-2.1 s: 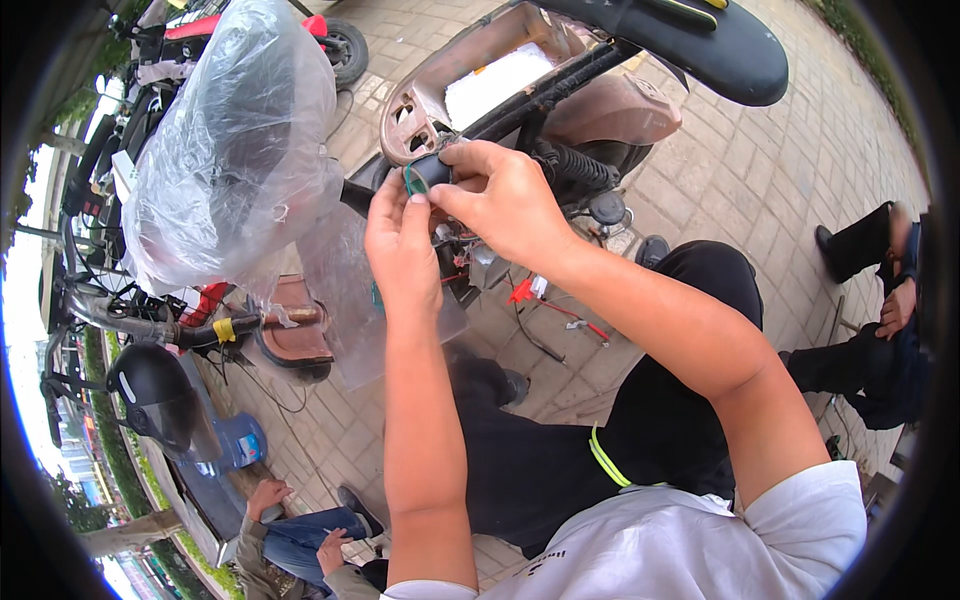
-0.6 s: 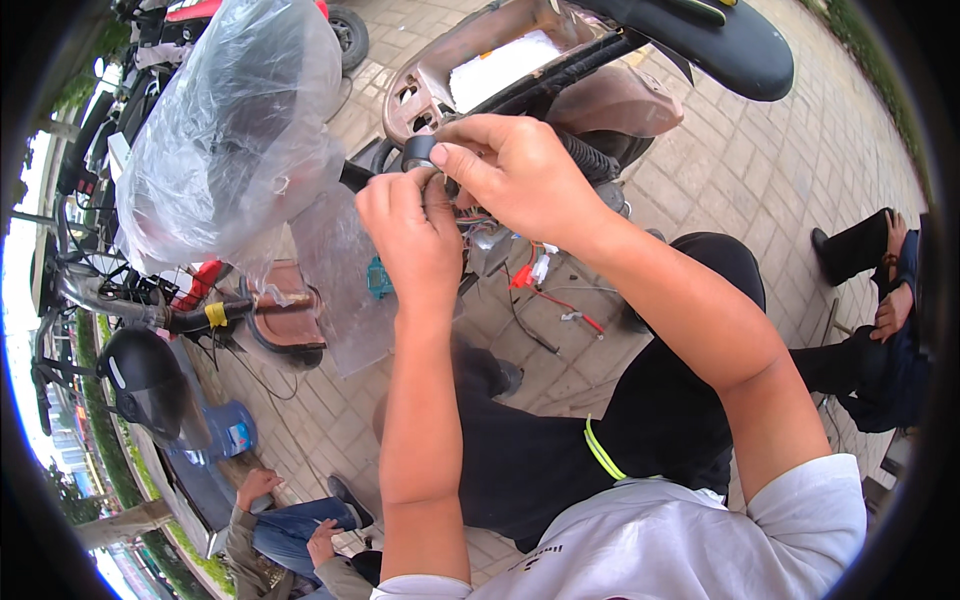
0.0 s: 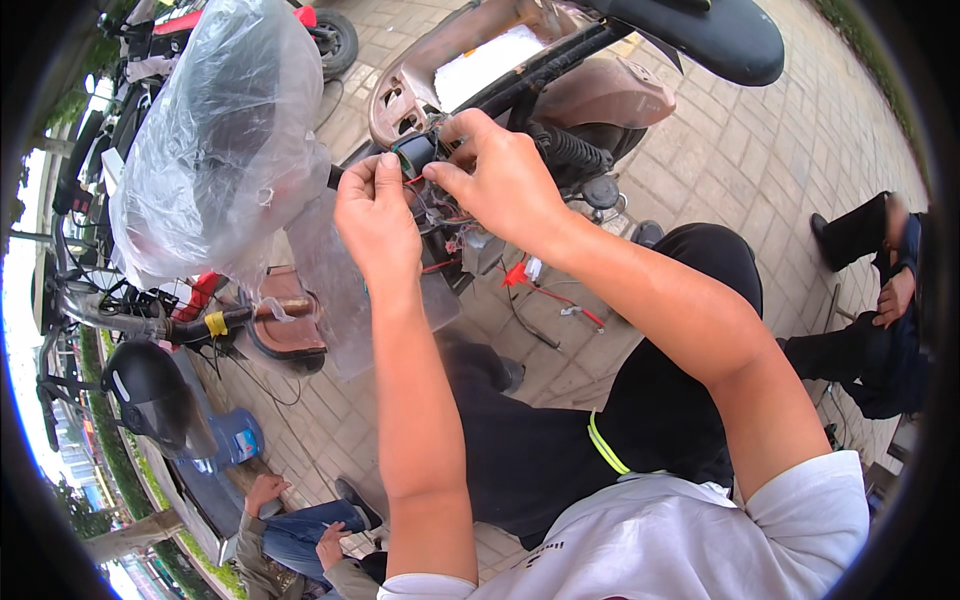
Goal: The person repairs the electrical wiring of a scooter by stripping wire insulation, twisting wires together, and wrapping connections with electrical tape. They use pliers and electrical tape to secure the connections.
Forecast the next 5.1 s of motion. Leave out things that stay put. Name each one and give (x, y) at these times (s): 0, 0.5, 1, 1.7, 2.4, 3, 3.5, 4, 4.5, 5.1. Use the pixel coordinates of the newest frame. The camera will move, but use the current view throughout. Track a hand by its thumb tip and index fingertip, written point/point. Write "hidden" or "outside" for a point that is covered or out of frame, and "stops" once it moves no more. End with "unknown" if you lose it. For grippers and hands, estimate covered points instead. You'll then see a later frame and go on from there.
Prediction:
black electrical tape roll: (415, 153) (425, 149) (430, 119) (431, 165) (166, 99) (166, 99) hidden hidden hidden hidden
wire bundle with colored connectors: (447, 202) (447, 211) (477, 201) (491, 194) (479, 190) (473, 178) (478, 192) (472, 187) (475, 183) (475, 193)
left hand: (387, 152)/(389, 159) (407, 161)/(393, 160) (420, 155)/(411, 133) (411, 120)/(424, 116) (416, 151)/(425, 159) (431, 208)/(439, 194) (413, 207)/(418, 188) (424, 223)/(410, 207) (399, 224)/(406, 213) (529, 258)/(526, 247)
right hand: (431, 166)/(444, 150) (429, 182)/(440, 172) (428, 122)/(438, 91) (460, 158)/(436, 140) (192, 63)/(170, 30) (547, 215)/(534, 196) (603, 502)/(589, 493) (581, 221)/(576, 211) (564, 209)/(560, 201) (549, 257)/(537, 238)

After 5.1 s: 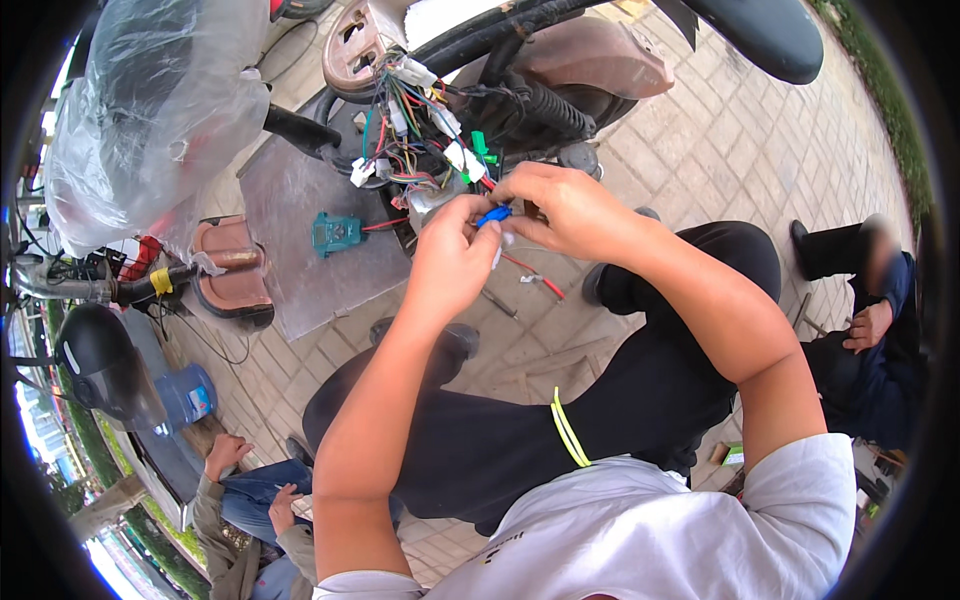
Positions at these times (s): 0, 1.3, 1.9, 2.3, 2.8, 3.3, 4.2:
wire bundle with colored connectors: (438, 147) (452, 173) (448, 181) (450, 182) (454, 177) (466, 167) (449, 146)
left hand: (493, 224)/(491, 211) (498, 299)/(501, 287) (422, 263)/(439, 273) (420, 255)/(433, 269) (404, 246)/(424, 291) (446, 256)/(450, 260) (382, 155)/(368, 134)
right hand: (515, 227)/(504, 204) (522, 296)/(515, 282) (549, 278)/(548, 247) (516, 295)/(485, 264) (508, 272)/(496, 249) (533, 269)/(523, 246) (482, 207)/(485, 187)

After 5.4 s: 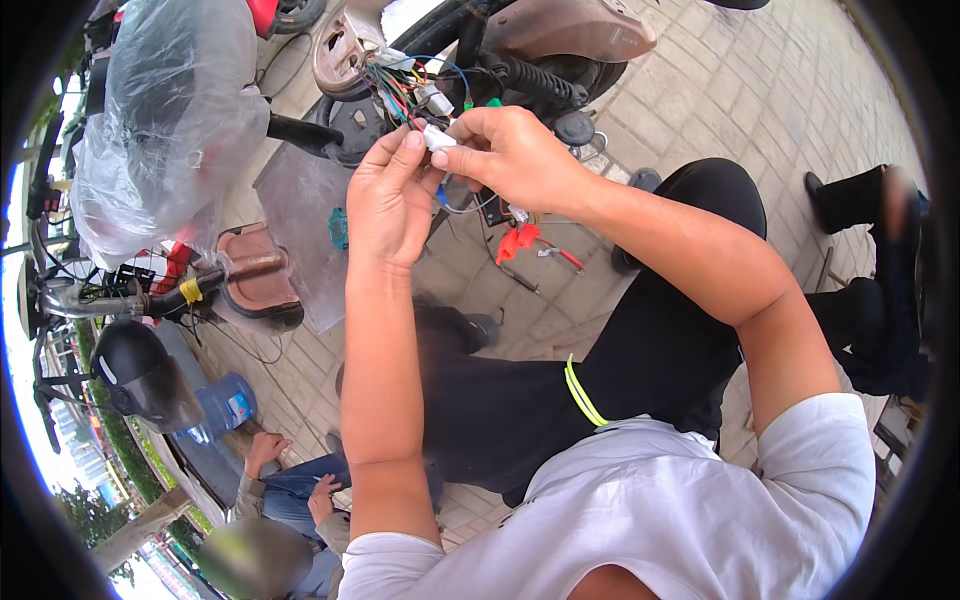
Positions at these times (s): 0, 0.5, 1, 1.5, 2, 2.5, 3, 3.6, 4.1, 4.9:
wire bundle with colored connectors: (427, 120) (429, 114) (429, 120) (441, 143) (441, 143) (441, 143) (441, 143) (441, 143) (456, 136) (458, 138)
left hand: (407, 137)/(415, 126) (407, 138)/(419, 128) (402, 139)/(411, 132) (42, 196)/(34, 188) (50, 178)/(46, 166) (46, 186)/(31, 183) (56, 169)/(46, 165) (283, 181)/(294, 174) (386, 116)/(391, 109) (462, 201)/(459, 182)
right hand: (437, 158)/(449, 161) (438, 154)/(447, 154) (436, 154)/(440, 152) (489, 279)/(471, 262) (495, 300)/(503, 280) (499, 297)/(511, 276) (512, 280)/(520, 261) (510, 170)/(515, 153) (540, 116)/(535, 102) (483, 126)/(482, 131)

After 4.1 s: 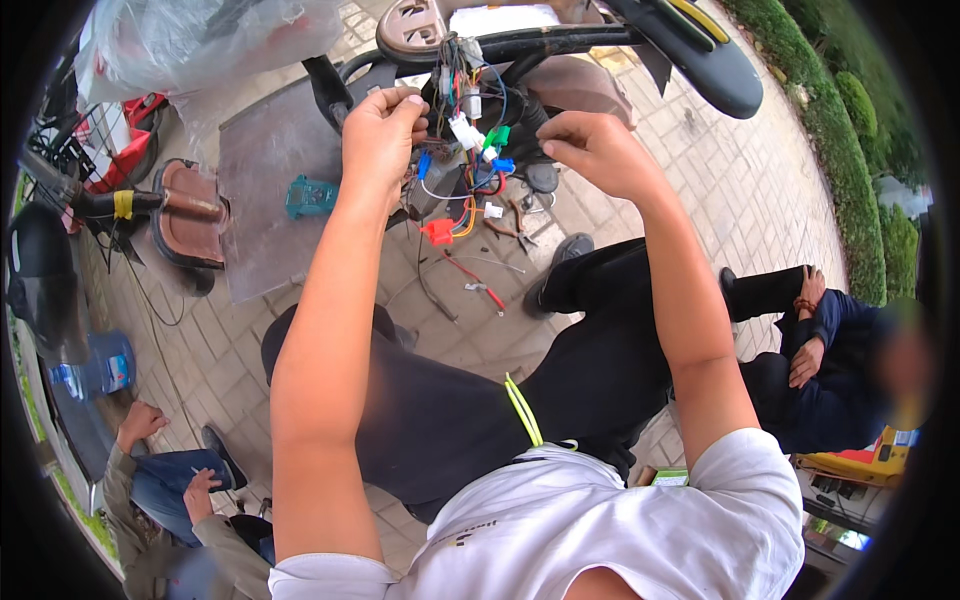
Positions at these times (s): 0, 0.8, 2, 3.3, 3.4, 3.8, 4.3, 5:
wire bundle with colored connectors: (468, 138) (466, 141) (467, 115) (501, 84) (501, 81) (492, 94) (499, 81) (502, 76)
black controller box: hidden hidden hidden (476, 216) (473, 219) (487, 235) (482, 208) (484, 218)
left hand: (417, 95)/(419, 92) (455, 194)/(453, 179) (463, 189)/(466, 179) (469, 61)/(481, 72) (468, 61)/(480, 71) (451, 55)/(460, 66) (462, 46)/(464, 67) (466, 51)/(468, 62)
right hand: (546, 146)/(543, 135) (495, 138)/(486, 143) (422, 192)/(413, 137) (479, 93)/(469, 105) (478, 93)/(464, 104) (466, 139)/(466, 150) (485, 99)/(484, 106) (474, 91)/(487, 120)

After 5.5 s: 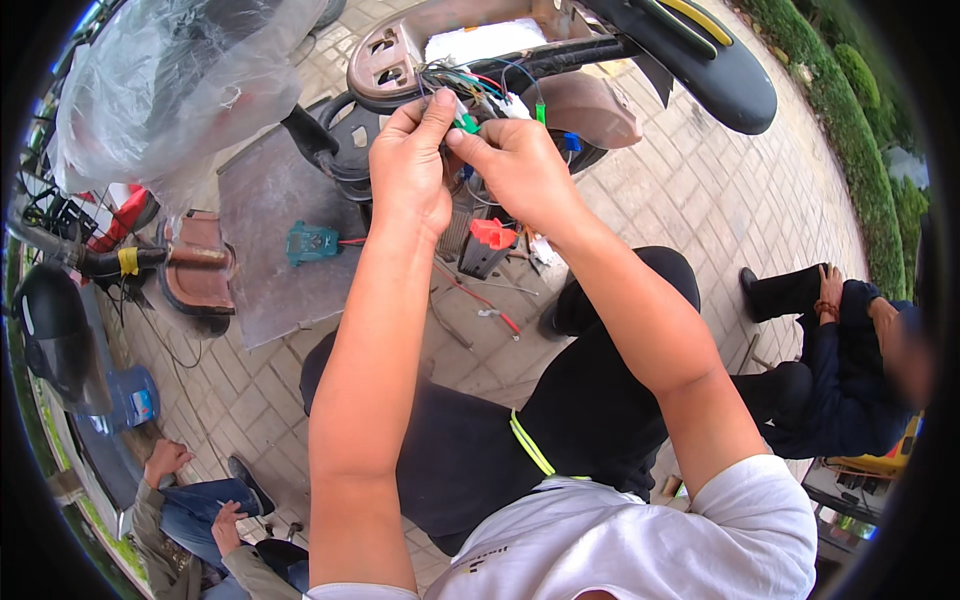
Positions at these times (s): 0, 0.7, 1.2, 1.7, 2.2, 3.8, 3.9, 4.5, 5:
yellow and black pliers: (684, 19) (684, 19) (684, 19) (684, 19) (684, 19) (684, 19) (684, 19) outside (471, 162)
wire bundle with colored connectors: (480, 111) (477, 111) (476, 112) (477, 107) (473, 114) (459, 136) (459, 133) (457, 146) (449, 164)
black controller box: (482, 253) (468, 250) (478, 246) (488, 255) (468, 239) hidden hidden hidden hidden
left hand: (441, 91)/(444, 99) (434, 92)/(442, 103) (434, 94)/(447, 101) (432, 96)/(442, 101) (432, 96)/(445, 108) (396, 142)/(414, 131) (397, 138)/(415, 129) (416, 112)/(425, 123) (407, 133)/(417, 118)
right hand: (453, 137)/(473, 164) (449, 138)/(458, 163) (448, 136)/(466, 161) (444, 141)/(457, 150) (462, 125)/(448, 157) (452, 169)/(465, 168) (451, 175)/(468, 170) (654, 14)/(675, 5) (505, 191)/(535, 192)

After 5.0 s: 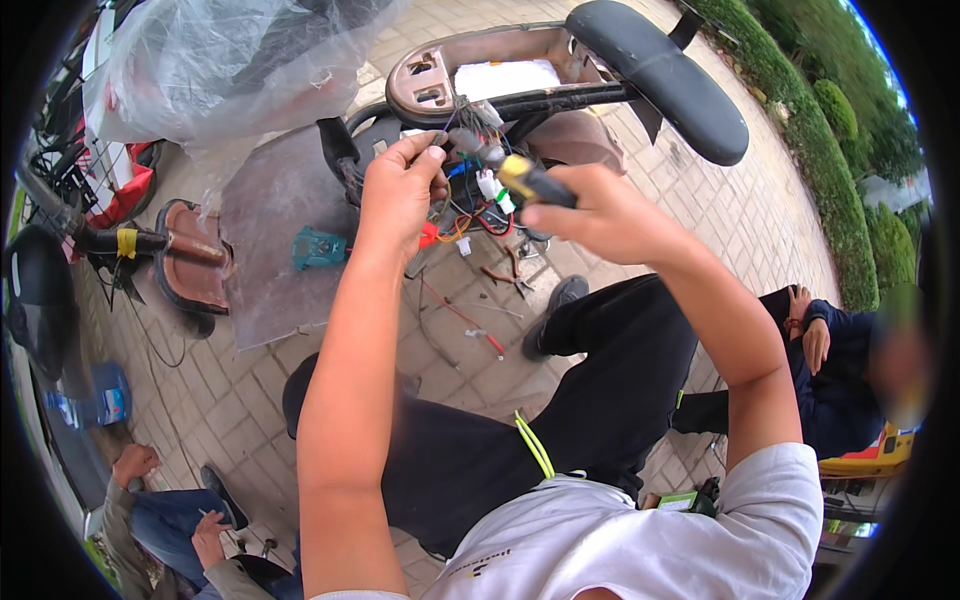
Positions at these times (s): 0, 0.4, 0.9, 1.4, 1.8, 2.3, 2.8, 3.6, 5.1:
yellow and black pliers: (518, 172) (498, 162) (500, 153) (543, 282) (542, 289) (556, 274) (597, 220) (516, 124) (513, 162)
silver controller box with wires: hidden hidden hidden (371, 314) (275, 416) (358, 366) (483, 377) stops
left hand: (438, 149)/(444, 137) (446, 149)/(448, 132) (447, 146)/(450, 131) (341, 298)/(354, 285) (244, 389)/(253, 389) (356, 378)/(363, 373) (434, 177)/(425, 161) (476, 175)/(469, 171) (467, 147)/(470, 146)
right hand: (530, 204)/(550, 208) (512, 205)/(539, 206) (516, 192)/(539, 189) (538, 309)/(548, 309) (538, 317)/(553, 315) (550, 301)/(561, 302) (570, 251)/(574, 242) (499, 160)/(504, 173) (545, 194)/(533, 166)

